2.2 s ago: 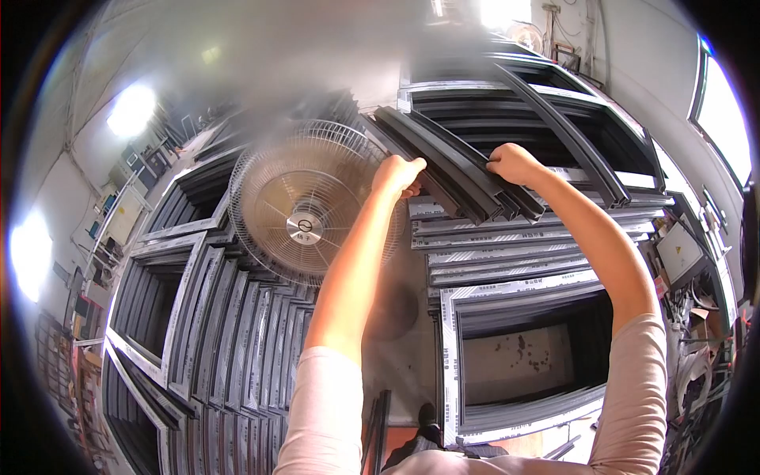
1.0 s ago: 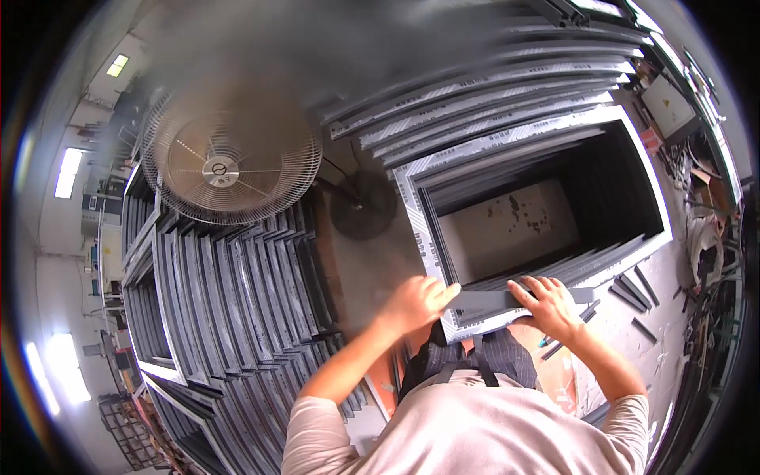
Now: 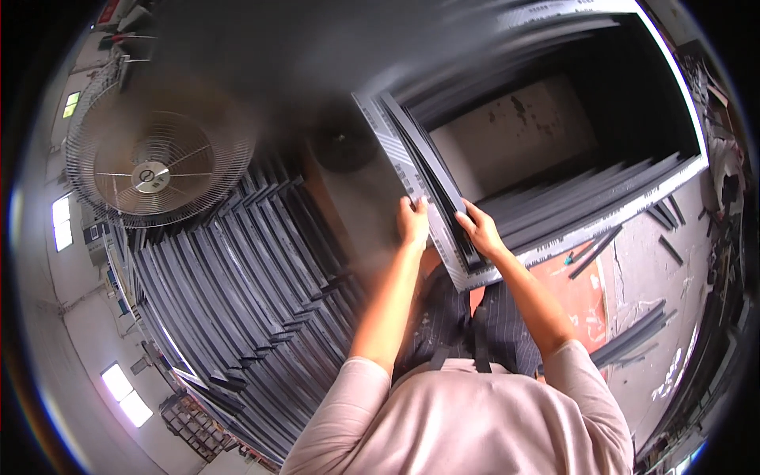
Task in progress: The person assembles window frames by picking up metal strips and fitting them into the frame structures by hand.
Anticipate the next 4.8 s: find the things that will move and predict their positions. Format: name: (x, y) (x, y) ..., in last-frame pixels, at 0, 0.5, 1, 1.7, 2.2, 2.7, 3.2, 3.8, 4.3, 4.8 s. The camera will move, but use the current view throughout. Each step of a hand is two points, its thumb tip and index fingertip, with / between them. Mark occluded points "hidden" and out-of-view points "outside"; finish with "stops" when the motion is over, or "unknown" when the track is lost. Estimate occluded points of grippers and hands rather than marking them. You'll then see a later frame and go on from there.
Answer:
dark grey metal strip: (429, 164) (435, 178) (430, 171) (466, 147) (503, 137) stops
dark grey metal strip: hidden hidden hidden hidden hidden hidden (509, 115) (470, 193) (433, 156) (435, 182)
aluminium window frame with printed tape: (406, 172) (413, 182) (407, 174) (449, 156) (471, 161) (471, 161) (470, 145) (493, 136) stops
aluminium window frame with printed tape: hidden hidden hidden (413, 169) (413, 169) (413, 169) (413, 169) (413, 169) (422, 179) (424, 197)
left hand: (422, 199)/(417, 201) (427, 195)/(421, 199) (451, 193)/(419, 204) (498, 187)/(465, 191) (462, 189)/(456, 196) (392, 218)/(396, 220) (504, 197)/(515, 183) (445, 200)/(449, 184) (425, 150)/(395, 141) (424, 143)/(383, 143)
right hand: (457, 215)/(461, 200) (451, 217)/(456, 203) (450, 229)/(459, 216) (494, 230)/(507, 223) outside unknown

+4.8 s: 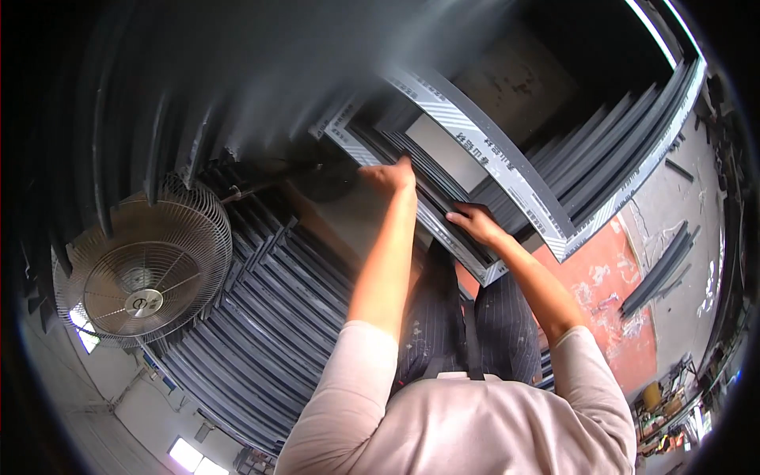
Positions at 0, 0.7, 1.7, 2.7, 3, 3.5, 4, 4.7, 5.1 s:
dark grey metal strip: (427, 196) (433, 195) (442, 202) (433, 189) (431, 176) (440, 150) (460, 150) stops
aluminium window frame with printed tape: (422, 214) (426, 216) (434, 221) (408, 191) (410, 178) (430, 160) (446, 163) stops
left hand: (403, 156)/(360, 170) (404, 159)/(363, 172) (407, 157)/(364, 171) (411, 186)/(404, 190) (430, 180)/(429, 187) (434, 166)/(436, 172) (372, 244)/(374, 244) (65, 257)/(92, 210) (64, 238)/(85, 201)
right hand: (448, 217)/(456, 206) (445, 218)/(449, 213) (468, 245)/(474, 237) (463, 260)/(479, 238) (481, 248)/(496, 228) (481, 192)/(487, 179) (46, 174)/(79, 93) unknown

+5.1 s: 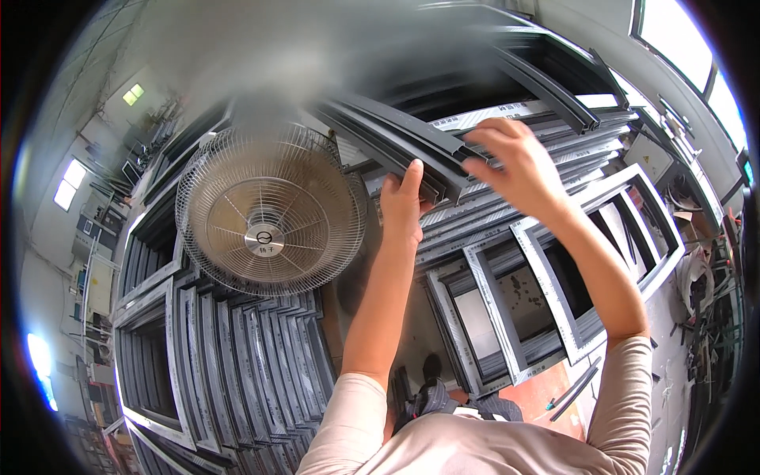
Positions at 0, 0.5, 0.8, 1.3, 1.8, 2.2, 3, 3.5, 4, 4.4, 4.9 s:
dark grey metal strip: (378, 152) (364, 149) (359, 157) (352, 185) (534, 324) (465, 344) (454, 328) (451, 336) (451, 335) (447, 340) (450, 346)
aluminium window frame with printed tape: (451, 327) (451, 327) (451, 327) (451, 327) (451, 327) (451, 327) (452, 333) (448, 340) (447, 339) (443, 346) (446, 349)
left hand: (415, 163)/(417, 168) (395, 166)/(408, 173) (383, 177)/(394, 190) (388, 239)/(402, 235) (435, 358)/(432, 341) (442, 320)/(455, 308) (450, 300)/(429, 314) (457, 308)/(431, 310) (457, 308)/(430, 311) (435, 313)/(422, 312) (452, 316)/(431, 313)
right hand: (474, 162)/(474, 140) (439, 202)/(418, 180) (454, 191)/(429, 159) (447, 194)/(426, 171) (569, 348)/(583, 327) (486, 397)/(495, 376) (470, 350)/(473, 350) (459, 349)/(465, 347) (459, 346)/(463, 346) (460, 355)/(458, 357) (463, 370)/(462, 368)

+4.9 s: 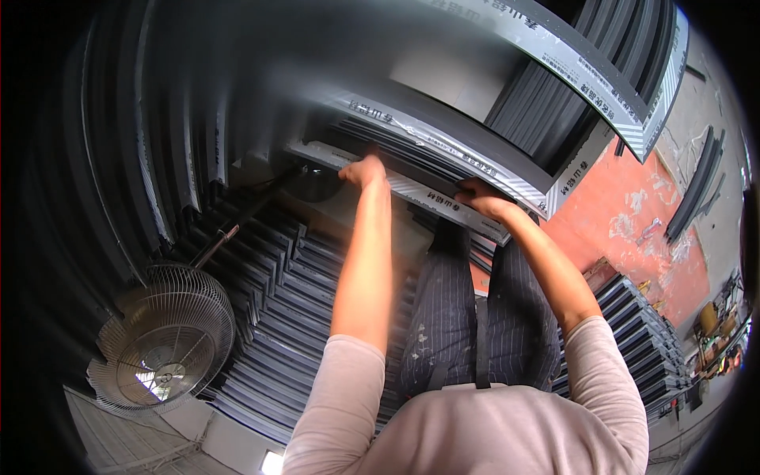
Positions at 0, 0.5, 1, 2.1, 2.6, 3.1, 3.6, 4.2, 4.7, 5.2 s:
dark grey metal strip: (413, 176) (402, 171) (412, 173) (409, 176) (403, 182) (417, 152) (430, 106) (420, 105) (408, 152) (409, 157)
aluminium window frame with printed tape: (410, 190) (399, 191) (410, 191) (405, 194) (399, 199) (414, 174) (419, 127) (407, 123) (399, 167) (396, 172)
left hand: (375, 148)/(349, 168) (356, 147)/(340, 171) (373, 139)/(353, 168) (360, 149)/(341, 174) (372, 161)/(354, 181) (385, 134)/(369, 154) (370, 97)/(370, 120) (416, 103)/(432, 97) (413, 144)/(427, 139) (408, 157)/(422, 150)
right hand: (455, 196)/(454, 188) (450, 188)/(450, 181) (457, 184)/(466, 184) (444, 202)/(447, 190) (449, 228)/(461, 190) (475, 200)/(488, 170) (482, 161)/(494, 141) (476, 160)/(499, 134) (469, 199)/(494, 178) (478, 207)/(505, 189)

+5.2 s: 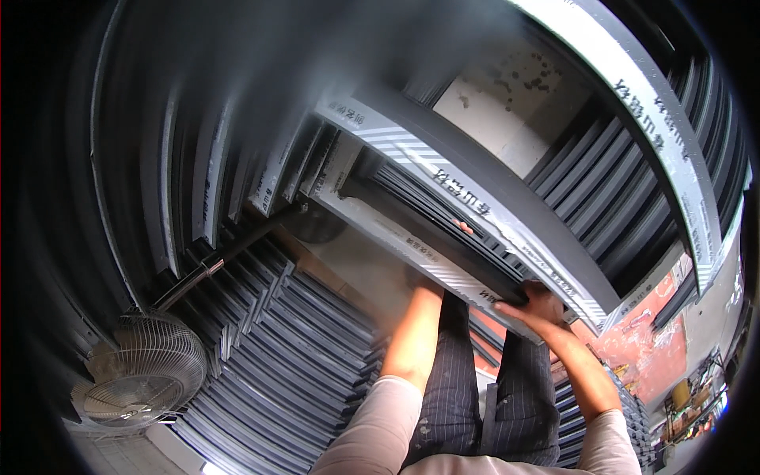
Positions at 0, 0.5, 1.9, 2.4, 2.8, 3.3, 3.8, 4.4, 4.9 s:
dark grey metal strip: (433, 235) (459, 195) (461, 198) (455, 194) (461, 207) (470, 231) stops
aluminium window frame with printed tape: (416, 249) (445, 213) (446, 214) (440, 209) (443, 217) (461, 240) stops
left hand: (432, 234)/(448, 229) (435, 231)/(452, 225) (476, 274)/(473, 269) (472, 271)/(468, 268) (454, 288)/(445, 272) (360, 348)/(364, 332) (195, 444)/(199, 427) unknown
right hand: (496, 309)/(526, 293) (518, 269)/(544, 261) (512, 270)/(533, 255) (512, 265)/(534, 251) (512, 296)/(532, 271) unknown

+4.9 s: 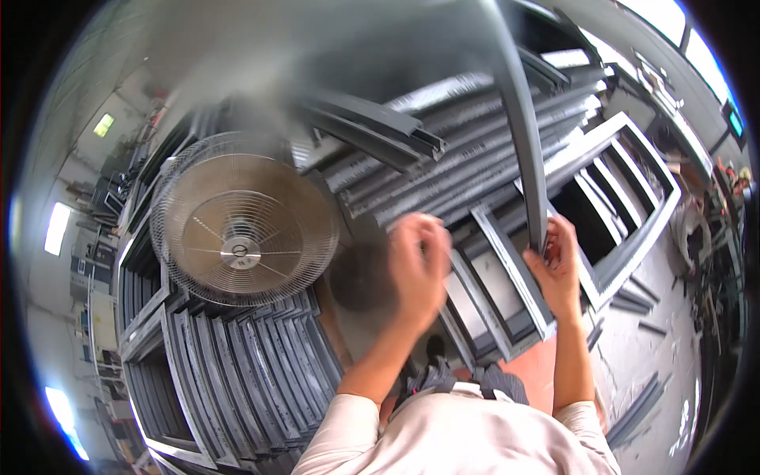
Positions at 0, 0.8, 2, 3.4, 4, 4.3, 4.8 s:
dark grey metal strip: (522, 125) (463, 341) (449, 317) (446, 318) (446, 311) (436, 301) (437, 311)
left hand: (444, 233)/(433, 223) (447, 352)/(442, 343) (440, 307)/(442, 300) (426, 302)/(434, 297) (423, 307)/(434, 297) (423, 274)/(403, 271) (408, 274)/(407, 279)
right hand: (526, 254)/(543, 224) (490, 363)/(485, 346) (452, 337)/(459, 332) (447, 345)/(460, 340) (454, 339)/(460, 340) (442, 323)/(452, 326) (443, 327)/(451, 333)

